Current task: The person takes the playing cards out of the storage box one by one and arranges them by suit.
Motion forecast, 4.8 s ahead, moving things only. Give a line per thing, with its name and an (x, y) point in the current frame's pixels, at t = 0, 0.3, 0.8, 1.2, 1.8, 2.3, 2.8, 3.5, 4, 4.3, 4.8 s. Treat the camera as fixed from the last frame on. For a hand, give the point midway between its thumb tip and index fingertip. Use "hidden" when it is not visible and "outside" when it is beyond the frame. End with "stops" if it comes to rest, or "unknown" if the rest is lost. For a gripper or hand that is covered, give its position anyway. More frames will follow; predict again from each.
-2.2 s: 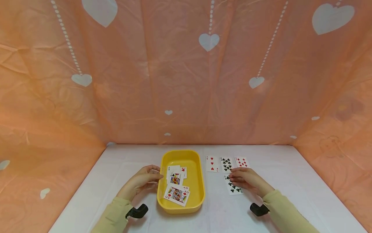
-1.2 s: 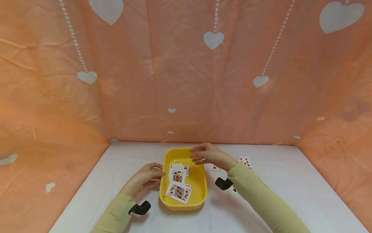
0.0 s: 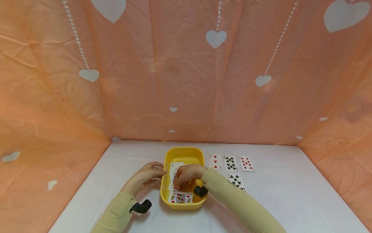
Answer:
queen of diamonds card: (181, 197) (184, 197) (181, 189) (182, 179) (192, 163) (222, 163) (249, 175) (257, 183) (256, 184) stops
right hand: (173, 188) (175, 191) (177, 181) (179, 171) (192, 157) (223, 156) (250, 170) (259, 180) stops

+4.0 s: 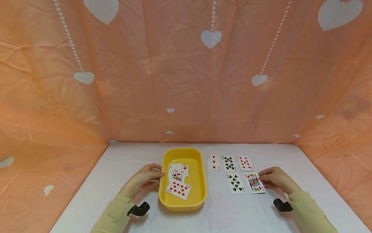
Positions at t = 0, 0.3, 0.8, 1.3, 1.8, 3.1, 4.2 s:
ten of diamonds card: (178, 189) (178, 189) (178, 189) (178, 189) (178, 189) (178, 189) (179, 198)
spade face card: (177, 178) (177, 178) (177, 178) (177, 178) (177, 178) (177, 178) (174, 185)
right hand: (257, 179) (257, 179) (258, 177) (250, 164) (225, 153) (174, 173) (173, 186)

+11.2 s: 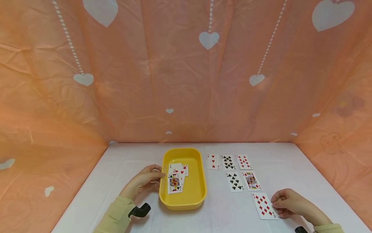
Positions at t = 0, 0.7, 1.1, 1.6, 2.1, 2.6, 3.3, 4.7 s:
spade face card: (174, 183) (174, 183) (174, 183) (174, 183) (174, 183) (174, 183) (173, 185) (175, 168)
right hand: (271, 205) (245, 168) (206, 155) (179, 162) (178, 168) (180, 169) (174, 173) (178, 161)

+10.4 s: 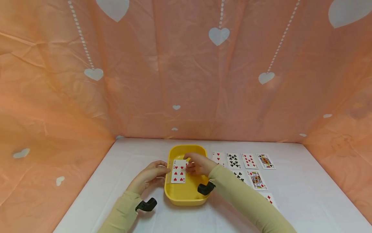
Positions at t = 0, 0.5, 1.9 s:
six of hearts card: (178, 173) (176, 171) (182, 166)

